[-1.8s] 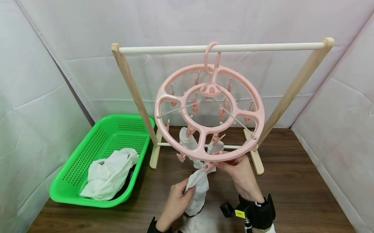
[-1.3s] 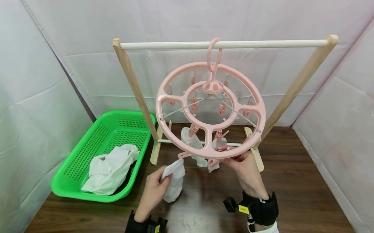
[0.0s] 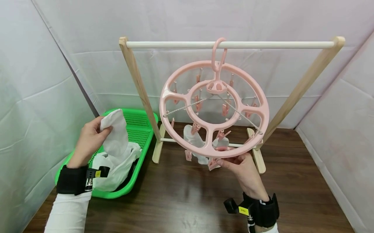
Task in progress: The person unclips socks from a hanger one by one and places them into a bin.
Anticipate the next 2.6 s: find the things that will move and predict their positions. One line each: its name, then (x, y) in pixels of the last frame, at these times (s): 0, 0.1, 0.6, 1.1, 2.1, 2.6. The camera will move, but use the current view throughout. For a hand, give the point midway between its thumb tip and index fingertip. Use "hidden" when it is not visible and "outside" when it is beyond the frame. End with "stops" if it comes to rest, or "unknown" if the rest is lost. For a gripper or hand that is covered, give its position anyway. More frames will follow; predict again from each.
white sock: hidden (115, 132) (130, 146) stops
white sock: (195, 141) (195, 141) (195, 141) (195, 141) (195, 141) (196, 150)

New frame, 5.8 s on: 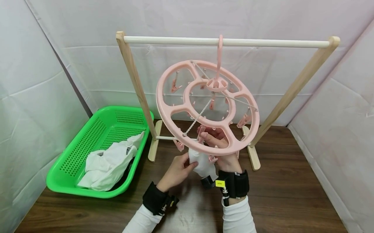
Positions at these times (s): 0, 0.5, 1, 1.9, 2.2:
white sock: (202, 162) (201, 168) (193, 167) (155, 154) hidden
left hand: (200, 160) (196, 165) (188, 162) (152, 151) unknown

